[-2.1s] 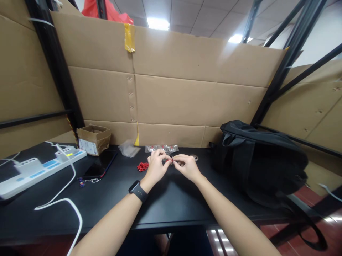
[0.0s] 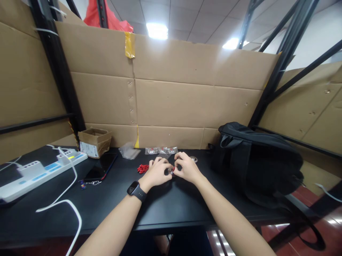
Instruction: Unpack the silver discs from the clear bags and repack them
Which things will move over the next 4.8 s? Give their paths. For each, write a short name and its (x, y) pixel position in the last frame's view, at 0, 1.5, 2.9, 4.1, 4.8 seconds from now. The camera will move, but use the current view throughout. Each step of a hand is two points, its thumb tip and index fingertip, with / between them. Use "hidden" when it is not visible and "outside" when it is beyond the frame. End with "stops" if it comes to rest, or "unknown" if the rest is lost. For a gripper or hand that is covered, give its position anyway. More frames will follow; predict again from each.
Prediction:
silver disc: (172, 172) (173, 170) (177, 162) stops
silver disc: hidden hidden hidden (192, 159) (180, 154)
small red peg: (173, 171) (173, 166) (179, 158) (178, 159) hidden
small red peg: hidden hidden hidden (151, 156) (163, 160)
left hand: (171, 175)/(173, 172) (172, 166)/(172, 168) (145, 164)/(145, 162) (153, 158)/(152, 159) (164, 160)/(164, 157)
right hand: (177, 168)/(176, 169) (175, 168)/(174, 166) (180, 159)/(180, 161) (192, 161)/(191, 157) (181, 159)/(179, 151)

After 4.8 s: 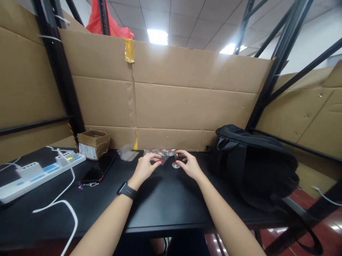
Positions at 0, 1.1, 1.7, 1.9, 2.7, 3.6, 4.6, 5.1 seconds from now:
silver disc: (177, 156) (167, 162) (167, 162) (168, 162) (167, 163) (167, 165) (170, 174) (163, 175)
small red peg: (160, 162) (165, 163) (165, 163) (166, 162) (165, 164) (164, 170) (169, 169) (164, 170)
left hand: (161, 162)/(161, 160) (166, 164)/(167, 164) (167, 164)/(167, 162) (167, 164)/(167, 162) (166, 164)/(166, 165) (162, 157)/(164, 160) (169, 172)/(168, 172) (166, 171)/(165, 171)
right hand: (178, 162)/(176, 153) (168, 169)/(167, 157) (167, 170)/(168, 158) (167, 170)/(169, 157) (167, 171)/(173, 161) (170, 167)/(169, 168) (171, 168)/(170, 169) (175, 165)/(174, 165)

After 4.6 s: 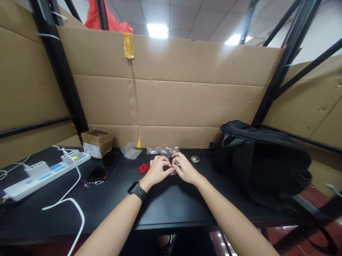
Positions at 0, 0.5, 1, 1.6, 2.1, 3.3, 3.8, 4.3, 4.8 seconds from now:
silver disc: hidden (178, 163) (178, 163) (177, 164) (177, 160) (172, 160) (171, 158) (179, 153) (186, 154)
silver disc: (174, 171) (167, 172) (168, 173) (166, 174) (164, 159) (170, 160) (169, 159) hidden hidden
small red peg: hidden hidden (180, 159) (178, 160) (178, 157) hidden hidden (178, 149) (188, 154)
small red peg: (173, 166) (168, 167) (167, 169) (165, 170) hidden hidden hidden hidden hidden
left hand: (173, 169)/(172, 169) (169, 168)/(169, 168) (169, 169)/(168, 169) (167, 169)/(166, 171) (165, 156)/(165, 157) (170, 157)/(170, 156) (169, 157)/(169, 156) (168, 156)/(166, 151) (175, 173)/(177, 168)
right hand: (175, 165)/(173, 166) (179, 162)/(178, 162) (180, 161)/(180, 161) (179, 161)/(179, 162) (180, 158)/(179, 158) (174, 157)/(174, 154) (173, 159)/(172, 153) (183, 152)/(184, 146) (185, 157)/(185, 150)

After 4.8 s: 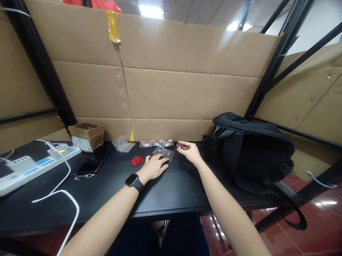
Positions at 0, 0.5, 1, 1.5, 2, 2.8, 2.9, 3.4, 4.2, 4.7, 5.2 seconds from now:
silver disc: (179, 146) (175, 158) (175, 157) (170, 159) hidden hidden hidden hidden hidden hidden hidden
small red peg: (181, 146) (178, 149) (175, 153) (172, 157) hidden hidden hidden hidden hidden hidden hidden
left hand: (168, 164)/(170, 160) (169, 168)/(173, 162) (170, 169)/(173, 164) (168, 171)/(172, 166) (167, 171)/(173, 166) (164, 175)/(170, 171) (163, 173)/(169, 170) (159, 162)/(165, 154) (160, 156)/(160, 153) (162, 157)/(164, 154) (162, 159)/(163, 155)
right hand: (178, 149)/(178, 142) (176, 161)/(174, 158) (174, 161)/(173, 157) (173, 162)/(171, 158) (168, 158)/(170, 147) (168, 158)/(168, 151) (168, 159)/(168, 151) (173, 162)/(171, 155) (172, 156)/(172, 158) (172, 158)/(168, 152) (168, 158)/(163, 155)

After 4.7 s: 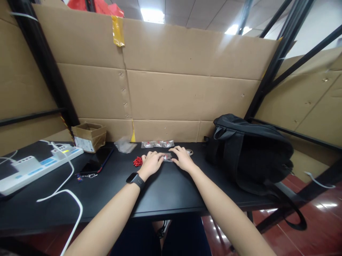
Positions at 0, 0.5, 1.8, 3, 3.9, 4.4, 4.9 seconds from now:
small clear plastic bag: (167, 157) (165, 158) hidden (175, 144) stops
left hand: (163, 158)/(165, 156) (163, 161)/(164, 157) (144, 153)/(146, 143) (133, 151)/(133, 147) (132, 154)/(132, 152) (132, 155)/(131, 152) (138, 153)/(134, 150)

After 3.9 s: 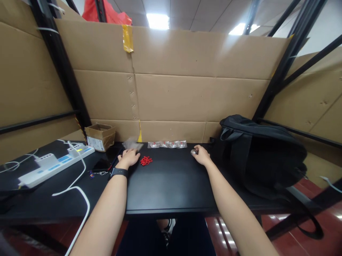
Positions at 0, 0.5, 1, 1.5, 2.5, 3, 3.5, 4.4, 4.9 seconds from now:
silver disc: (194, 151) (188, 149) (189, 148) (190, 148) (179, 152) (178, 151) (178, 152) (176, 150) (169, 149)
small red peg: hidden hidden hidden hidden hidden hidden hidden (159, 150) (168, 150)
left hand: (139, 153)/(138, 151) (139, 154)/(137, 151) (144, 152)/(141, 149) (141, 152)/(140, 150) (148, 158)/(149, 159) (146, 157)/(147, 159) (150, 157)/(150, 157) (158, 149)/(159, 151) (166, 150)/(168, 150)
right hand: (194, 154)/(194, 149) (188, 152)/(189, 144) (190, 151)/(190, 144) (191, 151)/(191, 145) (182, 158)/(180, 149) (179, 157)/(179, 147) (179, 158)/(179, 148) (178, 156)/(178, 146) (170, 156)/(171, 146)

